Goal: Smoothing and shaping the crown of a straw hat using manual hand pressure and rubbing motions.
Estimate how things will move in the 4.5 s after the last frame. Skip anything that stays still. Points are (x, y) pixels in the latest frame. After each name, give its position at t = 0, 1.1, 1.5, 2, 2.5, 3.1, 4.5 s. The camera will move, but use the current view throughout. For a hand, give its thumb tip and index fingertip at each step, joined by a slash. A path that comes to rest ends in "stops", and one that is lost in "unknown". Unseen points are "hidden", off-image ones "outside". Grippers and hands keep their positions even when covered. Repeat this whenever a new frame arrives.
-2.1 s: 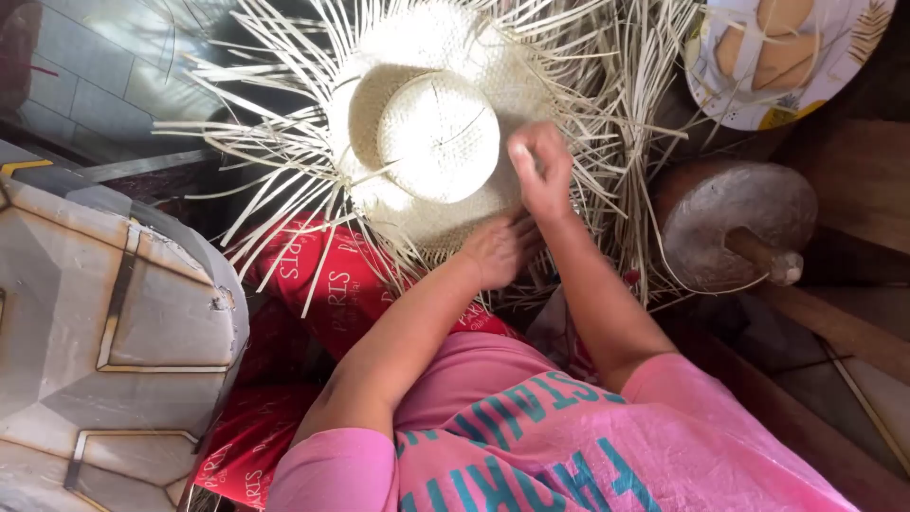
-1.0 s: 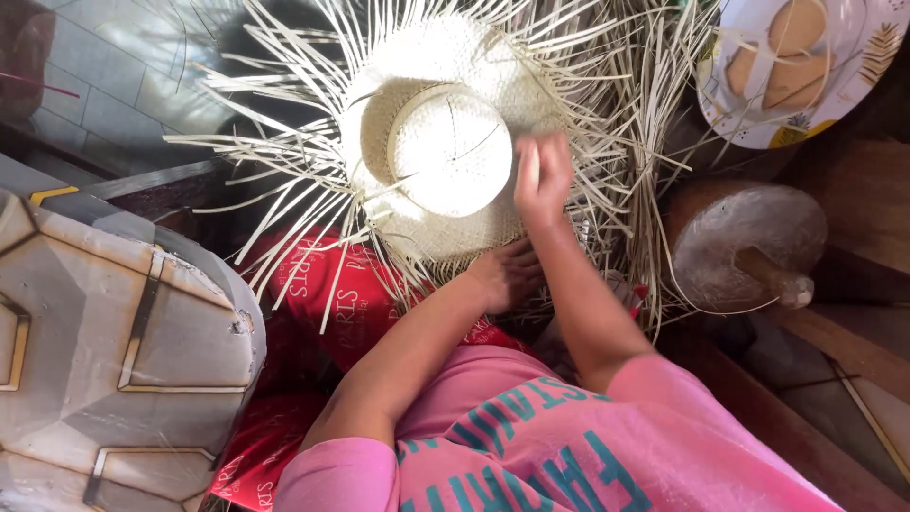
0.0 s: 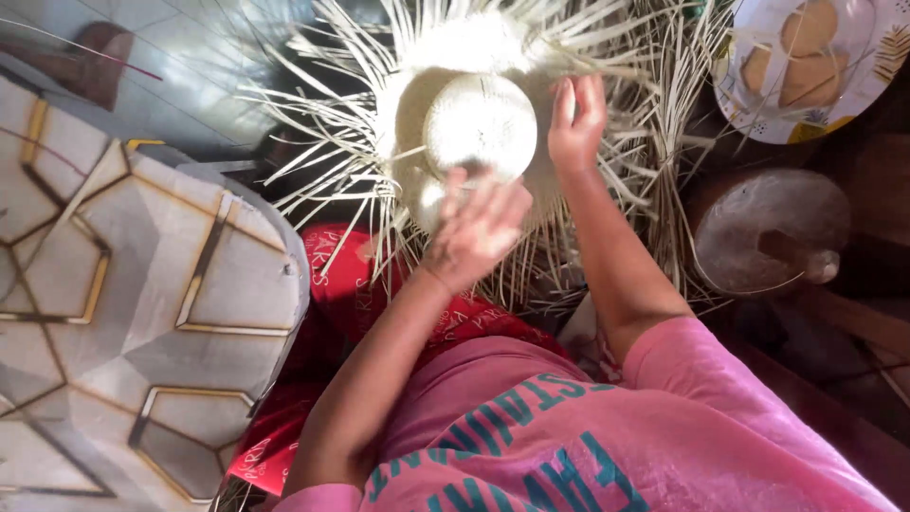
woven straw hat with fringed brim: (479, 125) (474, 166) (477, 161) (476, 163) (465, 176) (465, 143) (470, 169)
small clear glass smoothing block: (560, 131) (539, 202) (556, 198) (553, 195) (531, 233) (552, 177) (583, 192)
left hand: (519, 229)/(530, 197) (456, 296)/(485, 265) (499, 297)/(510, 282) (496, 281)/(512, 266) (462, 245)/(486, 205) (497, 299)/(526, 235) (499, 259)/(531, 260)
right hand: (568, 83)/(557, 92) (549, 179)/(537, 177) (551, 179)/(539, 174) (547, 177)/(539, 177) (521, 214)/(512, 215) (554, 149)/(542, 161) (610, 166)/(597, 145)

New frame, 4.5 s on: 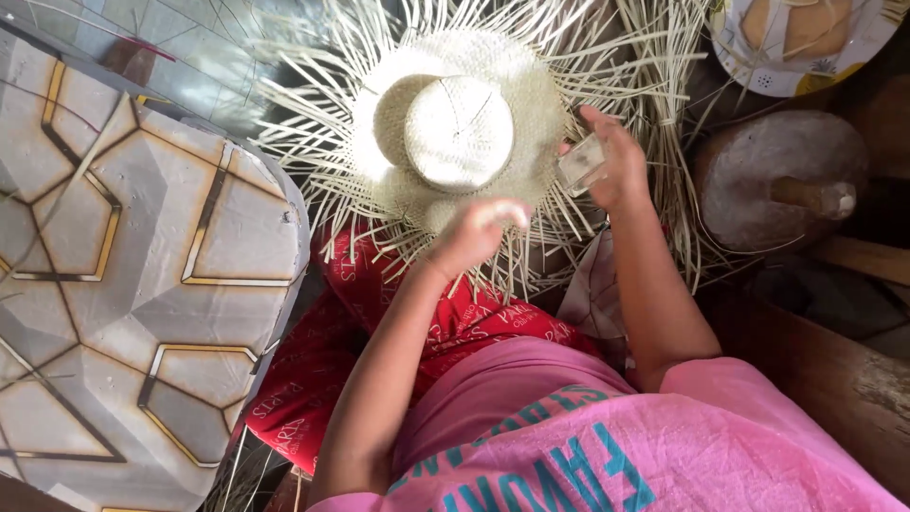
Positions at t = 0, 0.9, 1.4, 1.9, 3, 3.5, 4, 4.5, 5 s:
left hand: (494, 224)/(525, 220) (548, 284)/(544, 261) (546, 287)/(552, 250) (539, 292)/(545, 253) (534, 288)/(546, 242) (530, 286)/(541, 243) (519, 289)/(542, 243) (523, 288)/(538, 242) (527, 288)/(541, 242)
right hand: (605, 133)/(592, 115) (516, 168)/(512, 159) (528, 127)/(516, 129) (520, 147)/(510, 149) (523, 106)/(516, 112) (515, 151)/(509, 160) (521, 160)/(514, 158) (519, 139)/(515, 147) (528, 115)/(520, 117)

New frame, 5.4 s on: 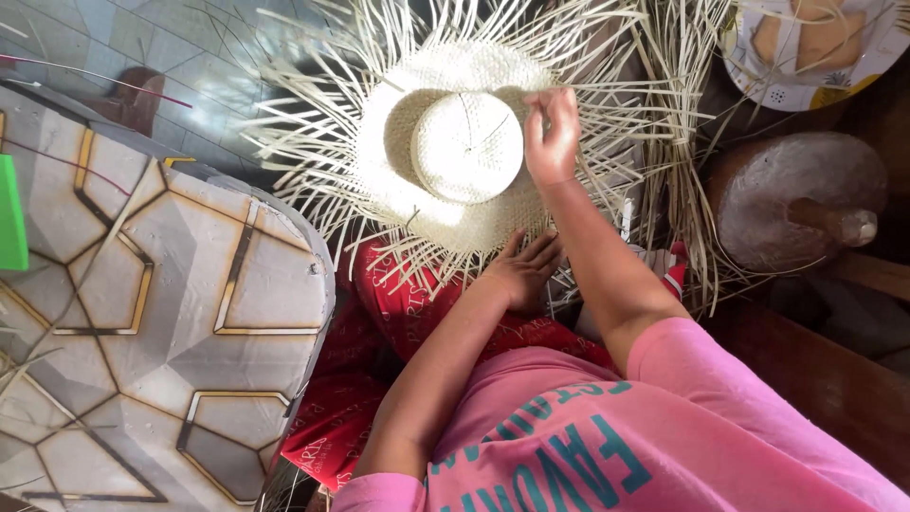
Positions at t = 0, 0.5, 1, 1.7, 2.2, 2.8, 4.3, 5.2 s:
left hand: (547, 304)/(559, 258) (545, 297)/(556, 256) (545, 293)/(556, 259) (537, 291)/(566, 245) (481, 177)/(420, 141) (560, 284)/(548, 220) (519, 285)/(542, 231) (523, 276)/(541, 226)
right hand: (540, 105)/(529, 103) (538, 116)/(524, 122) (538, 152)/(529, 159) (549, 91)/(538, 93) (546, 82)/(536, 83) (546, 86)/(535, 90) (544, 168)/(536, 164) (547, 161)/(539, 162)

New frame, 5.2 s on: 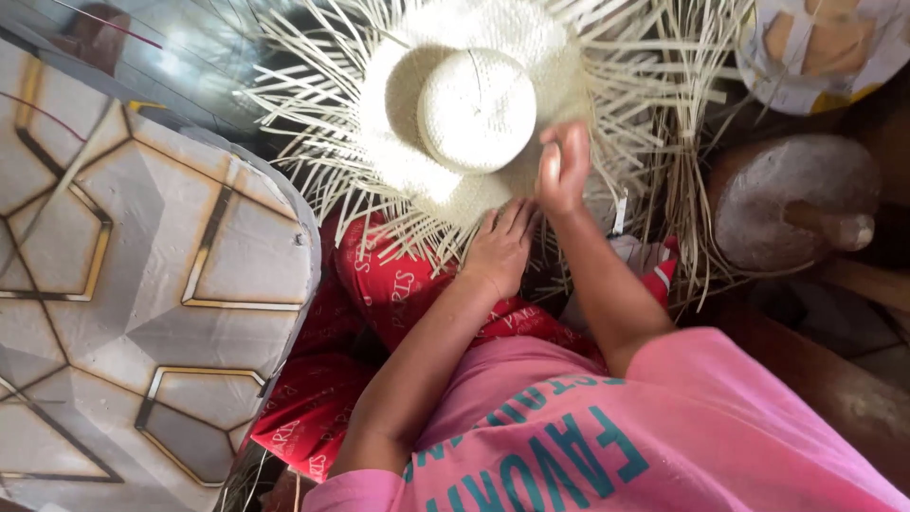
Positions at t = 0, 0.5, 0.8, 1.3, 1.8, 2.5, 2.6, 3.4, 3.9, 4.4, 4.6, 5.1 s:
woven straw hat with fringed brim: (475, 110) (475, 110) (476, 108) (468, 91) (465, 106) stops
small clear glass smoothing block: hidden hidden hidden hidden (555, 105) (556, 130) (557, 116) (554, 105) (554, 107) (551, 105) (552, 108) (555, 111)
left hand: (517, 262)/(539, 212) (519, 248)/(539, 213) (511, 266)/(539, 211) (490, 251)/(505, 227) (558, 262)/(584, 263) (533, 205)/(544, 201) (512, 209)/(545, 190) (536, 215)/(557, 186) (561, 211)/(557, 224) (507, 179)/(518, 170) (531, 200)/(558, 140) (564, 249)/(603, 208)
right hand: (553, 143)/(544, 143) (562, 103)/(549, 105) (557, 153)/(545, 151) (564, 32)/(563, 43) (553, 51)/(541, 63) (561, 88)/(554, 88) (559, 73)/(554, 79) (556, 56)/(548, 64) (552, 59)/(548, 69) (553, 59)/(545, 67) (552, 62)/(545, 70) (555, 69)/(553, 78)

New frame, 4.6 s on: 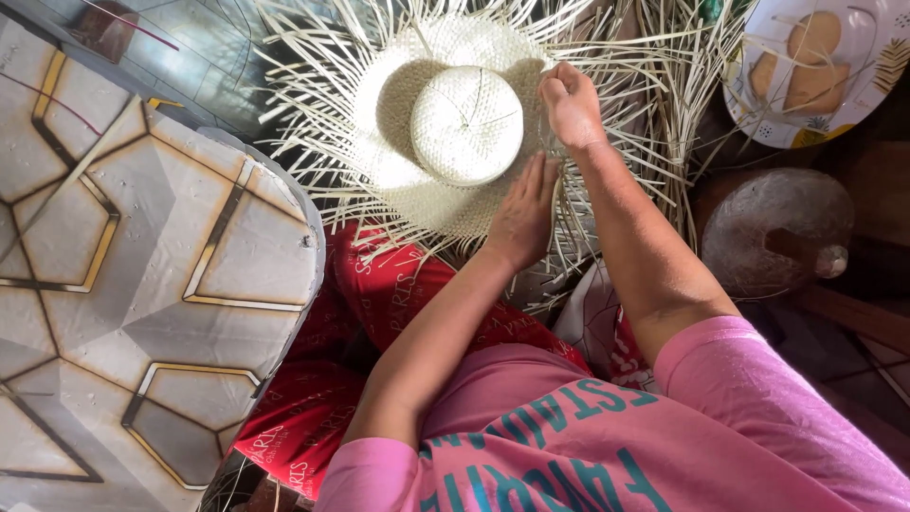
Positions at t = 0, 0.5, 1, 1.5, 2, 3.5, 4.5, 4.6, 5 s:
woven straw hat with fringed brim: (465, 125) (466, 125) (466, 122) (468, 124) (469, 122) (475, 141) stops
left hand: (525, 215)/(554, 160) (555, 265)/(594, 226) (499, 231)/(514, 236) (516, 257)/(531, 216) (510, 253)/(529, 222) (508, 245)/(517, 217) (488, 235)/(507, 205) (502, 243)/(516, 214) (504, 244)/(519, 209)
right hand: (551, 87)/(544, 94) (553, 93)/(551, 101) (557, 130)/(547, 126) (547, 159)/(530, 158) (559, 107)/(542, 103) (547, 170)/(533, 174) (567, 116)/(553, 119) (556, 157)/(539, 157) (573, 91)/(557, 93)

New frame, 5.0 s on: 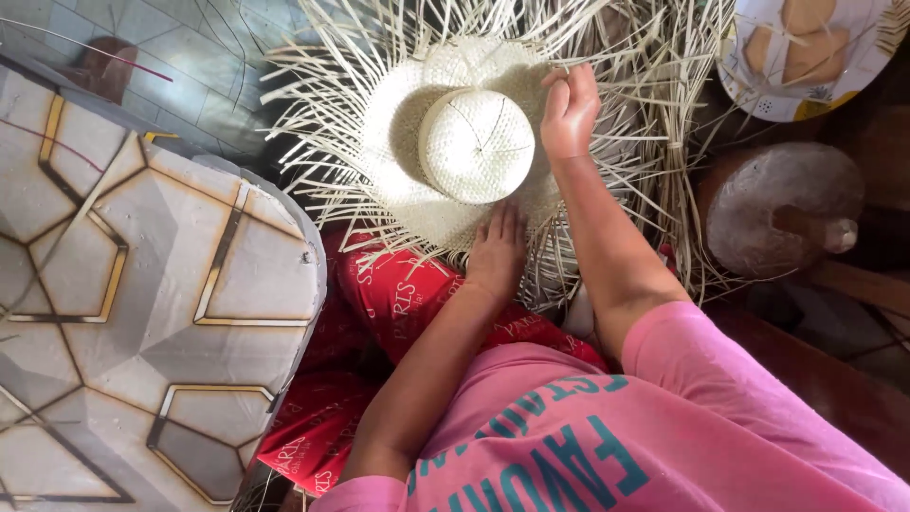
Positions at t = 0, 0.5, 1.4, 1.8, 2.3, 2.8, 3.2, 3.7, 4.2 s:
right hand: (565, 90)/(548, 93) (559, 92)/(544, 99) (556, 145)/(541, 149) (559, 167)/(540, 167) (559, 161)/(542, 164) (567, 144)/(548, 148) (577, 97)/(560, 102) (568, 95)/(554, 104) (566, 83)/(551, 90)

